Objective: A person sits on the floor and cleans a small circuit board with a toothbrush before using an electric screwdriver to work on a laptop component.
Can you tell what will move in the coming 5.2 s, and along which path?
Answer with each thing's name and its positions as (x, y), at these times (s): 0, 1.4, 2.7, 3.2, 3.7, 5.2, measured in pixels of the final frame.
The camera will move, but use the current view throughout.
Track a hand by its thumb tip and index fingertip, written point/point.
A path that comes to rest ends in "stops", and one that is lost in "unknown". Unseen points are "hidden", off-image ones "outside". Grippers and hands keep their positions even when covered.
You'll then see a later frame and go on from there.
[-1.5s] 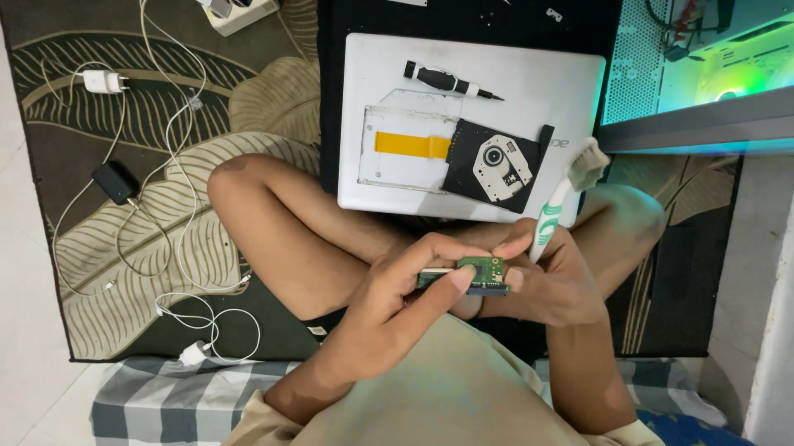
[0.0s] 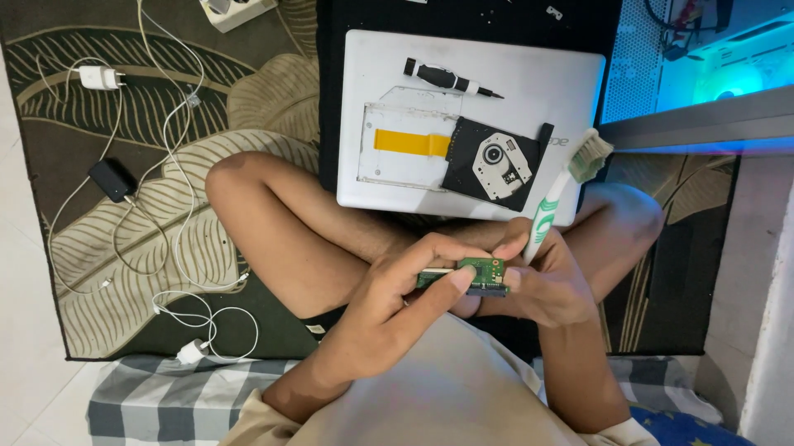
small green circuit board: (471, 275) (471, 275) (465, 190) (467, 192) (466, 193) (432, 180)
green and white toothbrush: (552, 206) (552, 204) (517, 250) (519, 253) (519, 253) (513, 221)
left hand: (462, 281)/(482, 266) (462, 280)/(481, 265) (479, 171)/(504, 145) (483, 174)/(505, 147) (481, 177)/(502, 151) (417, 169)/(423, 145)
right hand: (509, 277)/(507, 260) (509, 278)/(510, 261) (504, 254)/(503, 233) (503, 252)/(499, 236) (497, 249)/(502, 236) (517, 236)/(522, 199)

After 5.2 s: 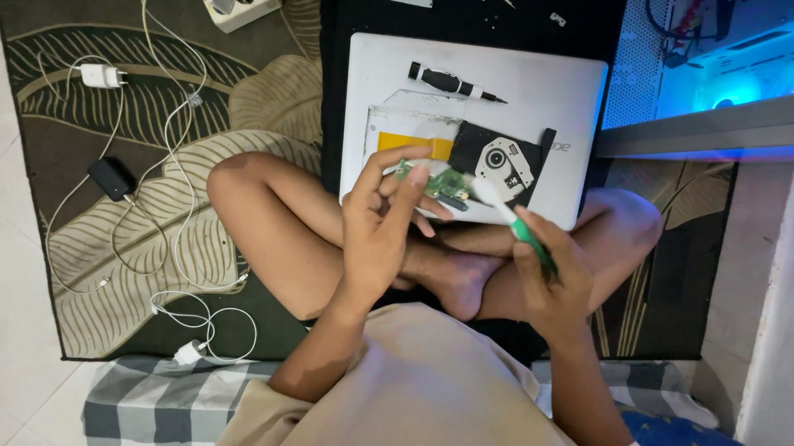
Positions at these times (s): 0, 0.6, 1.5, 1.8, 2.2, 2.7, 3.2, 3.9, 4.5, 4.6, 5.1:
small green circuit board: (437, 185) (439, 195) (449, 229) (450, 217) (456, 190) (457, 194) (458, 182) (443, 201) (431, 189) (436, 179) (441, 184)
green and white toothbrush: (515, 225) (536, 220) (514, 212) (519, 223) (511, 209) (519, 208) (483, 226) (496, 218) (496, 201) (471, 223) (470, 234)
left hand: (422, 173)/(428, 150) (423, 186)/(432, 172) (441, 213)/(461, 184) (437, 203)/(445, 172) (451, 219)/(438, 155) (443, 223)/(424, 152) (438, 215)/(405, 144) (430, 195)/(462, 180) (401, 188)/(440, 222) (399, 183)/(447, 211) (404, 186)/(440, 218)
right hand: (519, 240)/(524, 204) (547, 241)/(547, 215) (535, 232)/(524, 209) (541, 234)/(523, 214) (545, 224)/(518, 198) (544, 240)/(530, 198) (507, 255)/(490, 219) (507, 233)/(501, 203) (532, 221)/(504, 193) (498, 239)/(480, 219) (484, 250)/(474, 227)

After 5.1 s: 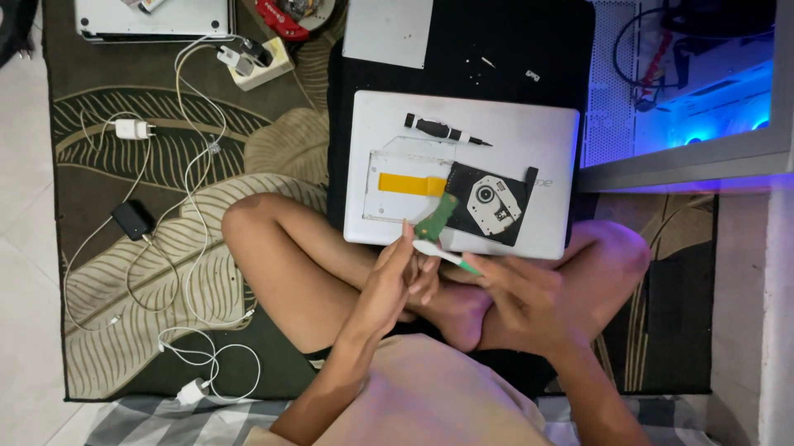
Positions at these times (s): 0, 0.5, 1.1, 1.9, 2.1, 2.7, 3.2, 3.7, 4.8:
small green circuit board: (435, 219) (438, 220) (394, 85) (370, 22) (369, 27) hidden hidden hidden hidden
green and white toothbrush: (464, 264) (497, 268) (610, 275) (608, 264) (603, 263) (450, 261) (433, 266) (520, 250) (525, 235)
left hand: (403, 222)/(437, 250) (411, 227)/(440, 249) (386, 116)/(381, 78) (378, 31)/outside (368, 77)/(361, 62) (397, 247)/(382, 173) (400, 251)/(383, 172) (473, 236)/(480, 178) (475, 237)/(474, 162)
right hand: (478, 279)/(468, 257) (525, 296)/(512, 267) (601, 285)/(612, 271) (598, 277)/(607, 265) (592, 274)/(608, 263) (462, 295)/(463, 268) (451, 296)/(440, 273) (527, 277)/(528, 257) (542, 271)/(539, 249)

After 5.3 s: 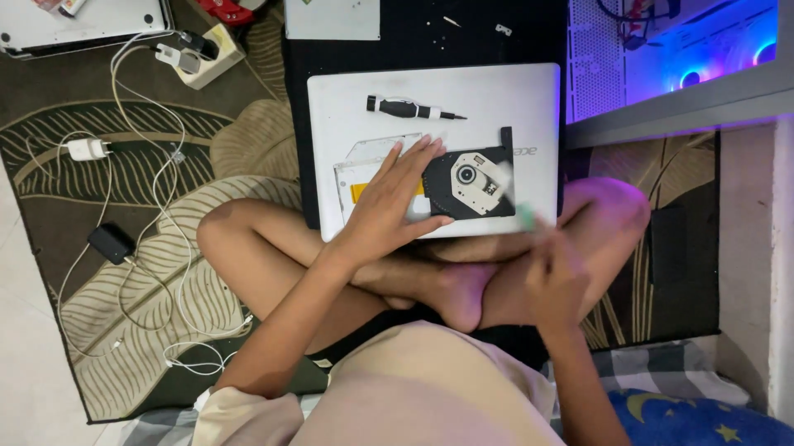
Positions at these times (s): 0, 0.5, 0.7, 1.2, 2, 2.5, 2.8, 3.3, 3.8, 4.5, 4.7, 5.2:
green and white toothbrush: (521, 212) (511, 197) (500, 234) (505, 229) (510, 187) (484, 177) (549, 158) (431, 173) (393, 177) (390, 252) (417, 247) (389, 257)
left hand: (452, 221)/(441, 143) (451, 223)/(442, 145) (451, 223)/(442, 145) (451, 221)/(442, 144) (450, 223)/(443, 141) (449, 222)/(425, 126) (448, 231)/(434, 141) (372, 249)/(336, 154) (366, 242)/(290, 148) (365, 246)/(303, 150) stops
right hand: (542, 242)/(537, 231) (533, 236)/(525, 207) (530, 264)/(519, 243) (535, 257)/(527, 245) (527, 223)/(520, 198) (503, 209)/(495, 185) (565, 195)/(562, 173) (449, 212)/(448, 183) (428, 211)/(413, 188) (432, 277)/(413, 257) (448, 280)/(440, 254) (420, 288)/(403, 269)

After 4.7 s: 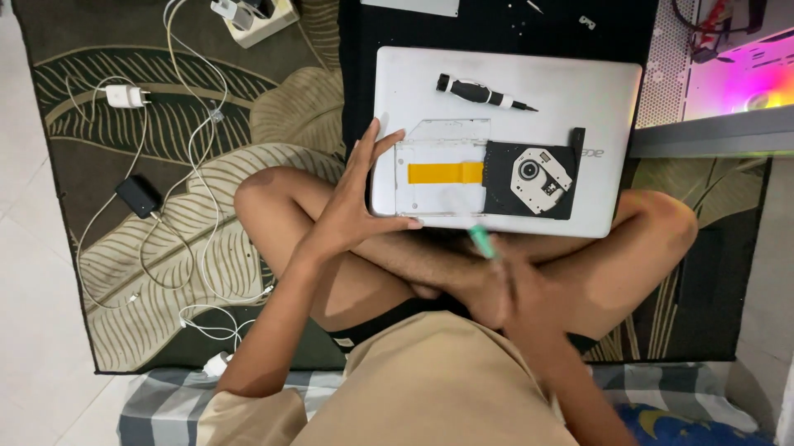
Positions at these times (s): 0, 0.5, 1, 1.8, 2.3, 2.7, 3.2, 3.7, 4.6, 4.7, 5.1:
green and white toothbrush: (478, 233) (452, 238) (471, 230) (629, 199) (641, 166) (665, 171) (713, 180) stops
opened laptop optical drive: (485, 172) (485, 172) (485, 172) (486, 167) (483, 170) (483, 169) (479, 179) (474, 191) (476, 199) (476, 194) (472, 173)
left hand: (420, 227)/(372, 120) (421, 223)/(374, 122) (424, 221)/(378, 120) (430, 229)/(421, 192) (433, 215)/(426, 209) (434, 214)/(426, 208) (431, 227)/(424, 220) (420, 236)/(414, 222) (402, 182)/(396, 184) (408, 169)/(401, 174) (407, 131)/(403, 134)
right hand: (500, 271)/(495, 244) (470, 275)/(456, 254) (487, 269)/(475, 248) (614, 227)/(608, 207) (588, 189)/(612, 175) (583, 196)/(613, 166) (521, 228)/(527, 210) (521, 233)/(513, 220) (537, 146)/(518, 153) (533, 133)/(518, 151) (521, 127)/(509, 115)

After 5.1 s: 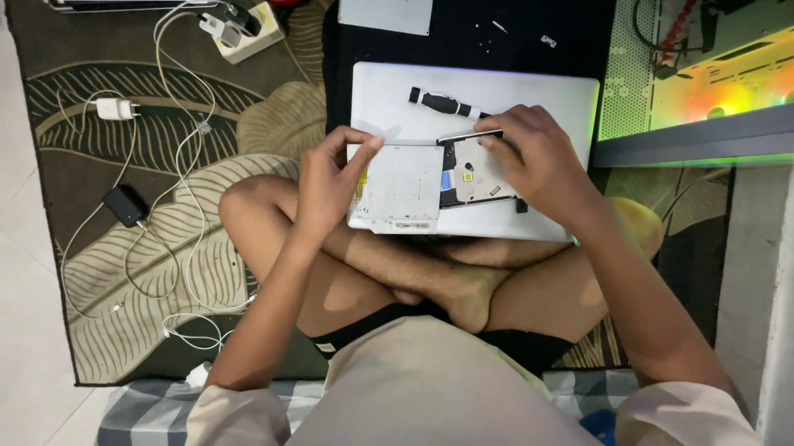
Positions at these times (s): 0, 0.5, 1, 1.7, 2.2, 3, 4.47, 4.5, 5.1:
opened laptop optical drive: (440, 181) (435, 180) (436, 163) stops
black and white screwdriver: (452, 105) (452, 105) (461, 93) (635, 187) (601, 201) (351, 235) (289, 237) (290, 237) (313, 204)
left hand: (379, 142)/(376, 145) (395, 162)/(374, 135) (450, 218)/(452, 158) (475, 193)/(489, 119) (439, 188)/(434, 158) (352, 254)/(369, 248) (301, 249)/(310, 240) (303, 249)/(311, 239) (328, 226)/(338, 210)
right hand: (484, 137)/(474, 126) (480, 139)/(474, 119) (470, 105)/(465, 84) (602, 202)/(610, 187) (579, 215)/(663, 184) (523, 134)/(510, 101) unknown

